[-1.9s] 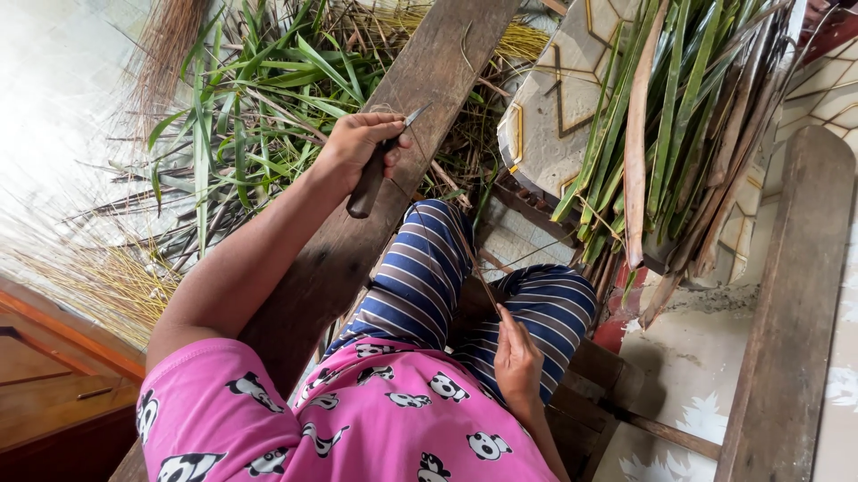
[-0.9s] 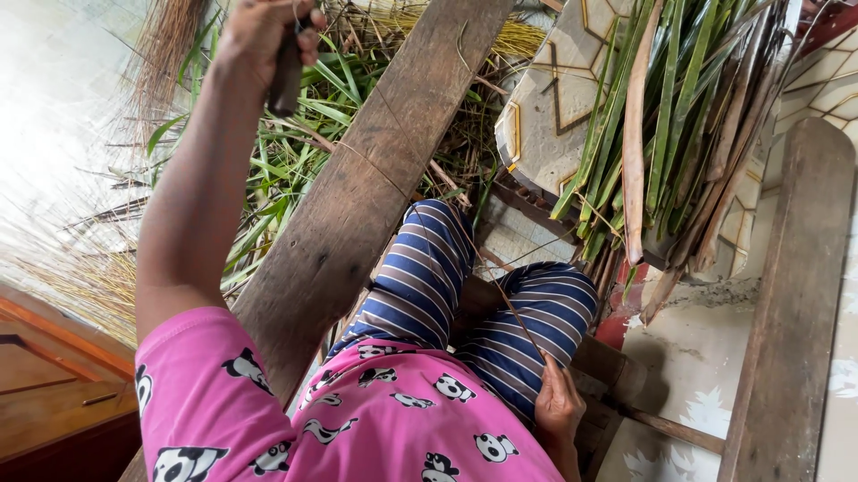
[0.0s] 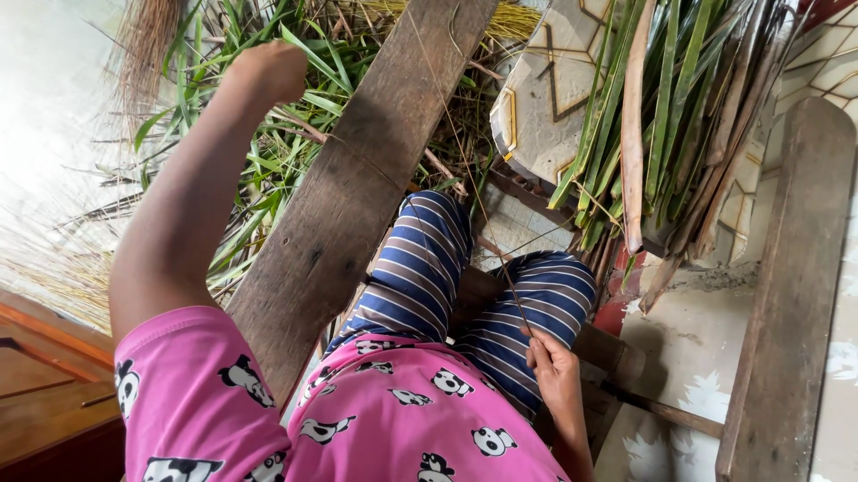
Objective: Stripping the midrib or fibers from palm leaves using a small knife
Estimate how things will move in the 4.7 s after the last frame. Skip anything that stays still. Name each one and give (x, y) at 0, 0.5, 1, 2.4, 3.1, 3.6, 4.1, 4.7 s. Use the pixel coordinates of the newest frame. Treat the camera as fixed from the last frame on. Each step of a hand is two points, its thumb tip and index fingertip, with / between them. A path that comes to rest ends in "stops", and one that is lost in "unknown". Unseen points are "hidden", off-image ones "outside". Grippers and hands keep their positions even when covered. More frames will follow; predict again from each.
small wooden-handled knife: (371, 154) (416, 200) (406, 193) (338, 125) (237, 68) (174, 33) (416, 207) (412, 210)
thin brown palm midrib: (477, 194) (470, 201) (468, 206) (470, 226) (477, 237) (530, 246) (477, 150) (443, 134)
left hand: (290, 88)/(286, 98) (451, 168)/(464, 163) (439, 157)/(442, 153) (363, 75)/(371, 72) unknown
right hand: (533, 342)/(521, 328) (516, 316)/(508, 298) (515, 314)/(507, 296) (552, 356)/(549, 340) (575, 375)/(571, 358) (584, 378)/(577, 361) (491, 235)/(479, 229) (462, 197)/(450, 192)

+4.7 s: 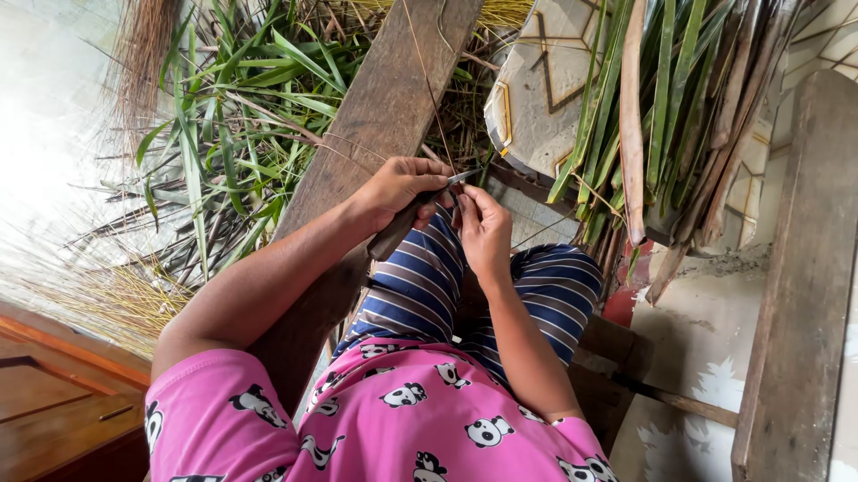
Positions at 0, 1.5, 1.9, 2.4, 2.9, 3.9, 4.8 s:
small wooden-handled knife: (414, 213) (410, 208) (384, 175) (409, 217) (382, 173) (384, 177) (339, 123)
thin brown palm midrib: (441, 134) (418, 127) (413, 129) (428, 127) (410, 123) (419, 139) (594, 292)
left hand: (447, 181)/(454, 174) (440, 168)/(447, 162) (403, 129)/(407, 123) (440, 178)/(448, 169) (396, 124)/(402, 116) (408, 135)/(413, 128) (322, 82)/(331, 76)
right hand: (464, 197)/(452, 193) (462, 195)/(459, 174) (460, 214)/(454, 198) (465, 200)/(454, 189) (467, 226)/(455, 214) (479, 248)/(465, 244) unknown

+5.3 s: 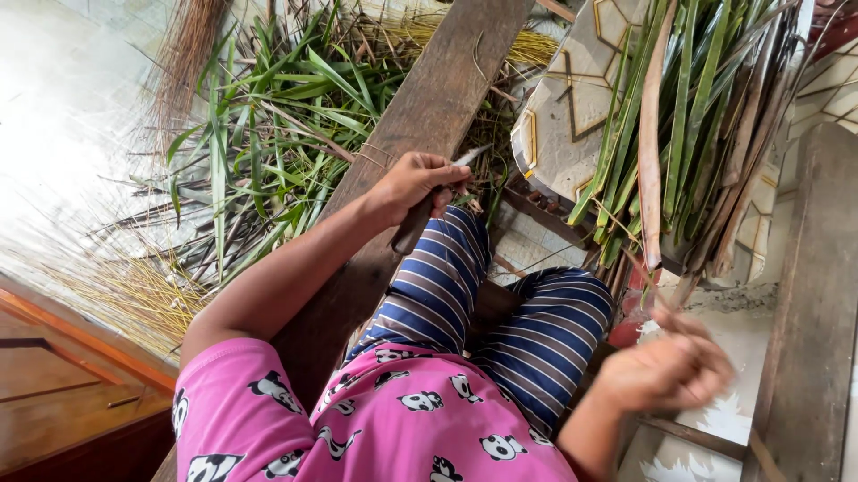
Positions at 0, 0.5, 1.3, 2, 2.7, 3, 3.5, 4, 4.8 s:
small wooden-handled knife: (428, 204) (434, 211) (431, 202) (432, 221) (415, 189) (417, 184) (379, 147) (433, 227) (380, 164)
thin brown palm midrib: (764, 455) (556, 317) (495, 242) (483, 223) (479, 242) (485, 248) (503, 256) (481, 208) (492, 245)
left hand: (467, 172)/(464, 182) (475, 183)/(467, 189) (465, 169)/(463, 173) (470, 193)/(476, 186) (445, 162)/(445, 160) (446, 156)/(444, 150) (395, 112)/(403, 111) (467, 200)/(477, 192) (405, 124)/(406, 115)
right hand: (689, 337)/(687, 343) (493, 234)/(501, 228) (506, 267)/(498, 257) (486, 223)/(477, 218) (490, 257)/(477, 254) (495, 267)/(483, 263) (508, 276)/(497, 279) (484, 212)/(475, 216) (498, 258)/(486, 257)

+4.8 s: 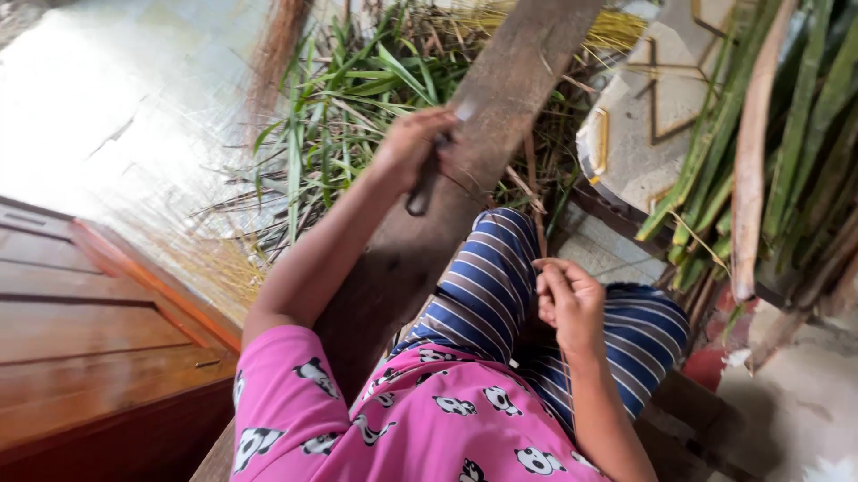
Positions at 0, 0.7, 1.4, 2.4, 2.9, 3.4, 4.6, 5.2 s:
small wooden-handled knife: (432, 163) (474, 195) (421, 71) (560, 114) (469, 110) hidden (272, 293) (431, 93)
thin brown palm midrib: (543, 252) (534, 250) (573, 268) (568, 260) (559, 221) hidden hidden hidden
left hand: (459, 123)/(461, 114) (502, 167)/(515, 159) (491, 64)/(495, 50) (549, 124)/(534, 136) (522, 156)/(516, 168) unknown
right hand: (549, 266)/(536, 263) (542, 277)/(532, 273) (583, 324)/(573, 315) (578, 310)/(567, 303) (577, 310)/(567, 302) (576, 341)/(568, 336) (435, 130)/(448, 95) (491, 121)/(497, 84)

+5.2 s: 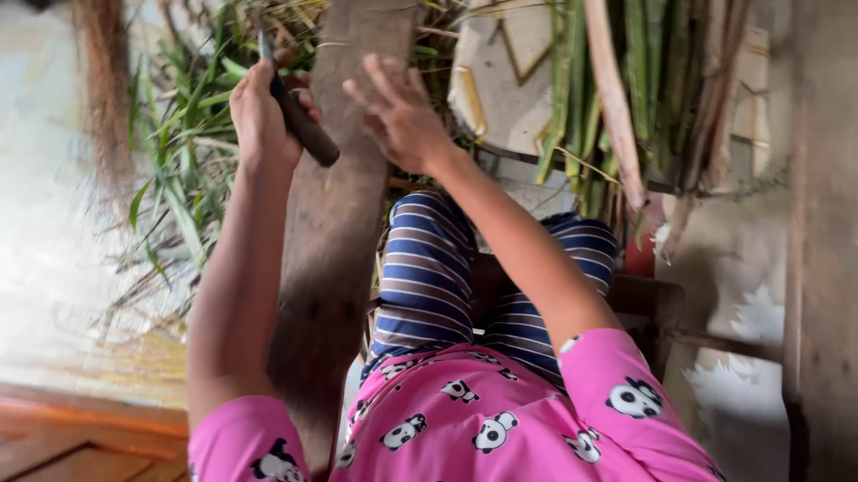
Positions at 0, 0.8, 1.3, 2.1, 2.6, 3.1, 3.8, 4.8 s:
small wooden-handled knife: (286, 104) (348, 95) (351, 114) (346, 119) (349, 115) (352, 113) (352, 117) (366, 146)
dried brown palm leaf: hidden hidden (731, 80) (768, 66) (753, 56) (735, 97) (782, 86) (324, 52)
left hand: (264, 64)/(289, 59) (348, 62)/(362, 72) (352, 72)/(368, 84) (349, 76)/(364, 90) (354, 77)/(367, 88) (358, 78)/(371, 88) (355, 78)/(370, 90) (371, 102)/(387, 109)
right hand: (363, 112)/(352, 70) (567, 230)/(560, 217) (718, 153)/(748, 151) (758, 161)/(754, 156) (708, 162)/(713, 142) (684, 208)/(686, 214) (739, 222)/(727, 217) (458, 192)/(447, 196)

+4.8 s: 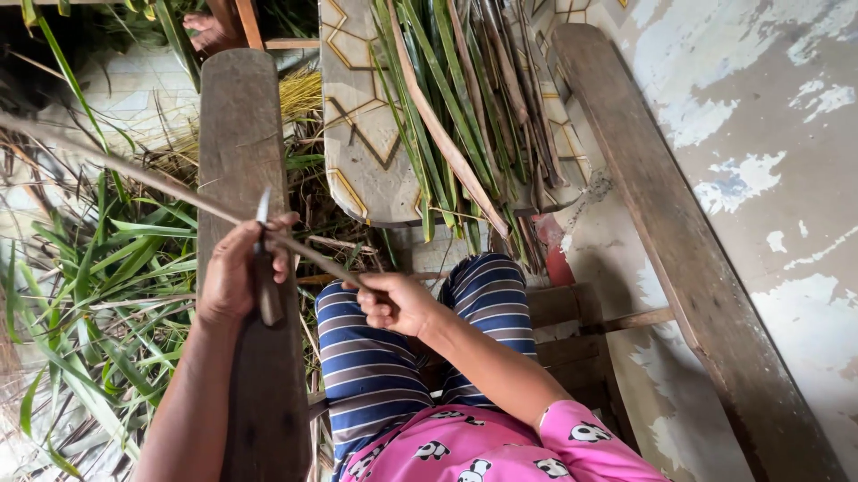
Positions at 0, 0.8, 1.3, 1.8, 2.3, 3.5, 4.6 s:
small wooden-handled knife: (264, 265) (274, 250) (313, 269) (312, 270) (315, 272) (280, 274) (176, 252)
dried brown palm leaf: (201, 201) (273, 188) (280, 138) (279, 138) (278, 138) (239, 180) (272, 243)
left hand: (257, 228)/(274, 229) (263, 219)/(277, 212) (315, 241)/(327, 222) (317, 242)/(328, 221) (320, 241)/(330, 221) (284, 228)/(289, 216) (167, 215)/(172, 202)
right hand: (363, 277)/(354, 284) (350, 248)/(351, 263) (349, 209)/(344, 219) (348, 209)/(343, 221) (352, 213)/(349, 225) (351, 271)/(354, 268) (481, 330)/(471, 327)

